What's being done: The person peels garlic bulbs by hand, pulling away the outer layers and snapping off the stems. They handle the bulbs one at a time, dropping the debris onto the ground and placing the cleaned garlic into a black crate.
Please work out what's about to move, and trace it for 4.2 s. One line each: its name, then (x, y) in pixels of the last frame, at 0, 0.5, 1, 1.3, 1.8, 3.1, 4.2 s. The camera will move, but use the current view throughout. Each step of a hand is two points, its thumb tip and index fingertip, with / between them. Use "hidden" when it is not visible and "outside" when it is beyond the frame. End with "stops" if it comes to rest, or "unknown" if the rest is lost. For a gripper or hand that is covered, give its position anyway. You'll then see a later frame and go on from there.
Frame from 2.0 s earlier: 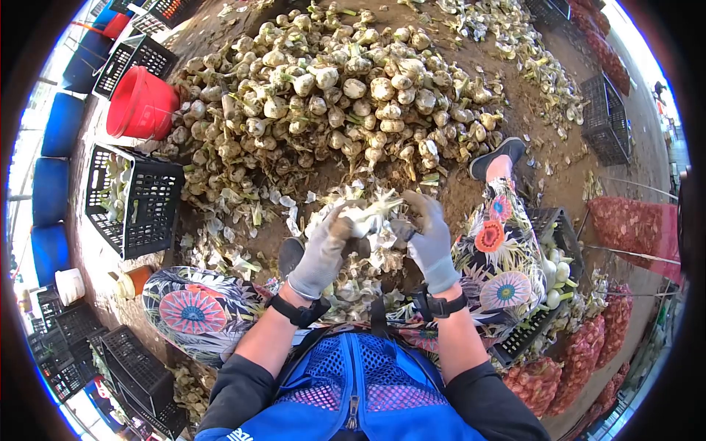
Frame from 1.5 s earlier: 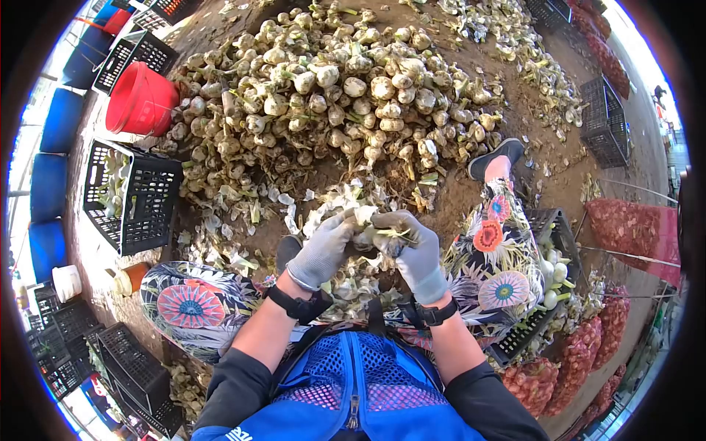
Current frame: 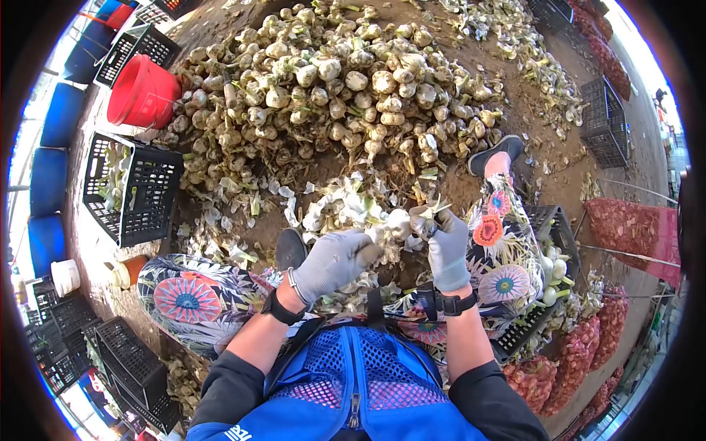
garlic bulb with frayed stem: (400, 223) (410, 219) (399, 230) (400, 223) (402, 215) (391, 234) (365, 223)
left hand: (377, 250)/(369, 243) (373, 251)/(370, 244) (384, 237)/(381, 230) (382, 237)/(382, 227) (380, 238)/(376, 235) (361, 221)/(367, 221) (364, 214)/(369, 201)
right hand: (416, 219)/(413, 213) (427, 215)/(427, 208) (414, 216)/(407, 212) (417, 208)/(406, 208) (421, 208)/(415, 203) (409, 221)/(402, 218) (396, 217)/(384, 224)

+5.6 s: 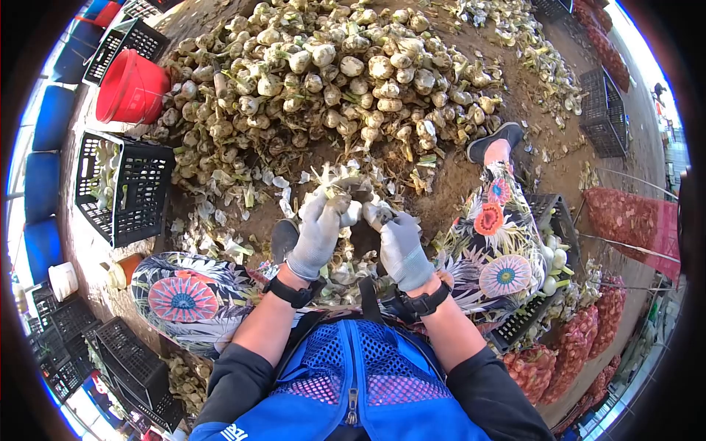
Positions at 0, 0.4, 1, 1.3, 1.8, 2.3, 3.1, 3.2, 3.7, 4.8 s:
garlic bulb with frayed stem: (349, 212) (339, 205) (339, 203) (151, 161) hidden hidden hidden hidden hidden hidden
garlic bulb with short green stem: (370, 135) (370, 135) (370, 135) (370, 135) (369, 132) (348, 183) (349, 203) (347, 207) (361, 216) (374, 220)
left hand: (336, 206)/(346, 201) (349, 211)/(344, 190) (328, 191)/(344, 187) (141, 170)/(160, 148) (303, 174)/(307, 189) (344, 202)/(346, 174) (350, 199)/(352, 183) (334, 190)/(352, 187) (343, 202)/(360, 208) (371, 217)/(371, 212)
right hand: (365, 213)/(359, 220) (367, 221)/(364, 205) (353, 228)/(355, 219) (382, 205)/(375, 202) (368, 146)/(379, 142) (372, 183)/(367, 181) (371, 205)/(366, 193) (375, 210)/(368, 198) (381, 212)/(381, 184) (390, 201)/(391, 178)

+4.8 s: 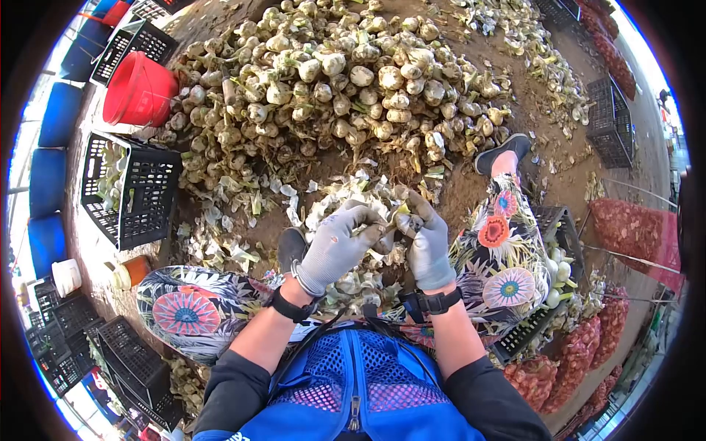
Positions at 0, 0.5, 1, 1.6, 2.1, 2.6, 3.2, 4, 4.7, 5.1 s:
garlic bulb with short green stem: (382, 236) (398, 226) (390, 236) (395, 227) (391, 225) (389, 229) (350, 232) (314, 220) hidden hidden
left hand: (379, 232)/(379, 227) (376, 262)/(373, 261) (371, 249)/(372, 239) (379, 245)/(377, 251) (381, 255)/(380, 258) (364, 257)/(356, 250) (340, 243)/(330, 237) (331, 240)/(319, 207) (117, 182)/(134, 167) (330, 180)/(327, 168)
right hand: (398, 215)/(399, 192) (428, 210)/(426, 194) (415, 218)/(416, 195) (416, 211)/(407, 199) (412, 208)/(405, 199) (409, 215)/(411, 207) (379, 214)/(376, 201) (346, 215)/(342, 199) (403, 190)/(403, 185) (405, 163)/(409, 163)

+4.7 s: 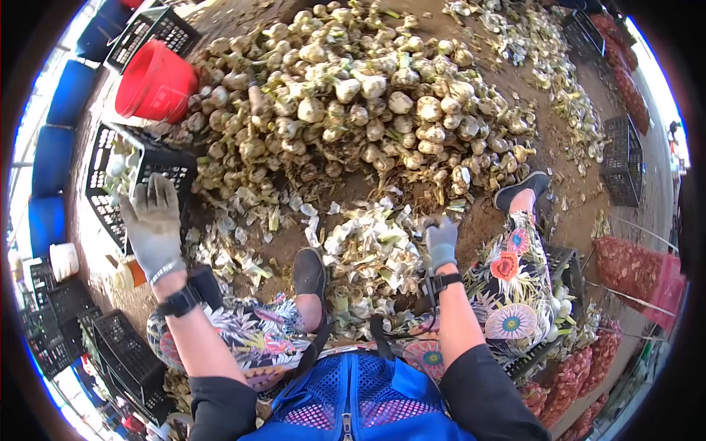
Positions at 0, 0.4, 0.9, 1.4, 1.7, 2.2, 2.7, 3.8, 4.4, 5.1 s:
garlic bulb with yellowish stem: hidden (431, 182) (420, 237) (397, 246) (387, 251) (392, 249) (393, 250) (397, 276) (401, 284) (428, 271)
left hand: (130, 194)/(149, 179) (366, 218)/(362, 203) (404, 251)/(389, 222) (406, 251)/(397, 228) (385, 243)/(395, 236) (402, 252)/(395, 235) (385, 241)/(389, 230) (398, 253)/(414, 260) (402, 250)/(403, 245) (412, 276)/(420, 249)
right hand: (426, 222)/(426, 218) (429, 195)/(433, 194) (432, 231)/(425, 226) (419, 245)/(413, 233) (413, 257)/(409, 245) (421, 253)/(415, 241) (422, 250)/(419, 242) (426, 267)/(417, 247) (420, 278)/(414, 261) (448, 262)/(442, 255)

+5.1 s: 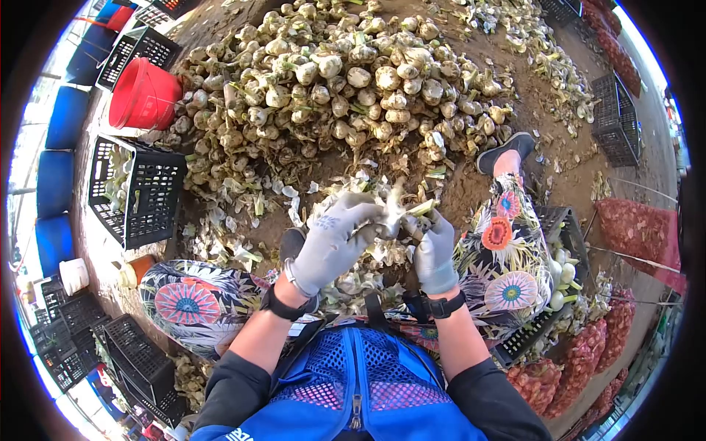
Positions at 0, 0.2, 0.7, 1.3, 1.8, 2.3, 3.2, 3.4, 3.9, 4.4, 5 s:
garlic bulb with yellowish stem: (387, 225) (389, 226) (390, 221) (387, 218) (142, 148) hidden hidden hidden hidden hidden hidden
large garlic bulb with pale stem: hidden hidden hidden hidden hidden (380, 179) (355, 216) (369, 252) (383, 220) (472, 212) (424, 245)
left hand: (369, 229)/(372, 201) (367, 239)/(370, 228) (381, 241)/(379, 237) (339, 231)/(333, 229) (142, 158)/(158, 140) (378, 207)/(358, 174) (343, 200)/(362, 201) (361, 218)/(383, 233) (350, 207)/(358, 205) (357, 234)/(348, 239) (398, 253)/(412, 226)
right hand: (410, 216)/(405, 210) (413, 216)/(408, 211) (417, 215)/(405, 212) (404, 215)/(402, 212) (416, 157)/(416, 135) (392, 179)/(387, 166) (378, 216)/(372, 201) (384, 216)/(369, 199) (397, 212)/(391, 204) (506, 217)/(491, 205) (453, 238)/(454, 235)

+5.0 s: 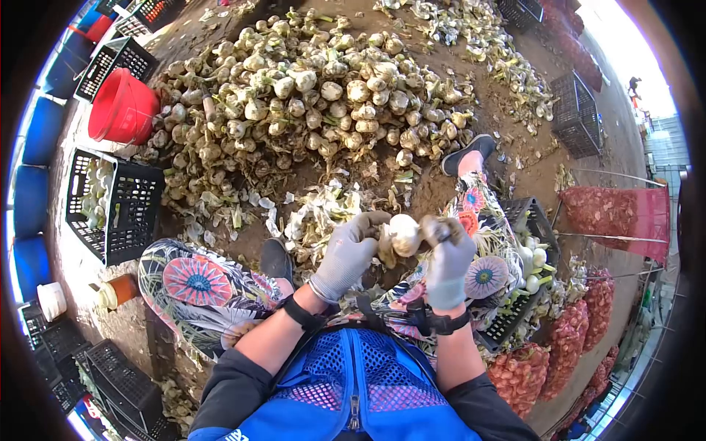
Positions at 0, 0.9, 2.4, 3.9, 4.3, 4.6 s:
large garlic bulb with pale stem: (403, 234) (418, 276) hidden hidden hidden hidden
garlic bulb with long green stem: (405, 158) (405, 158) (405, 158) (347, 226) (358, 235) (371, 212)
left hand: (380, 243)/(390, 218) (396, 281)/(398, 280) (343, 204)/(338, 202) (331, 197)/(360, 213) (343, 207)/(370, 222) (346, 210)/(355, 204)
right hand: (428, 225)/(429, 222) (441, 272)/(450, 272) (408, 172)/(414, 163) (383, 221)/(367, 201) (391, 223)/(393, 192) (393, 207)/(388, 199)

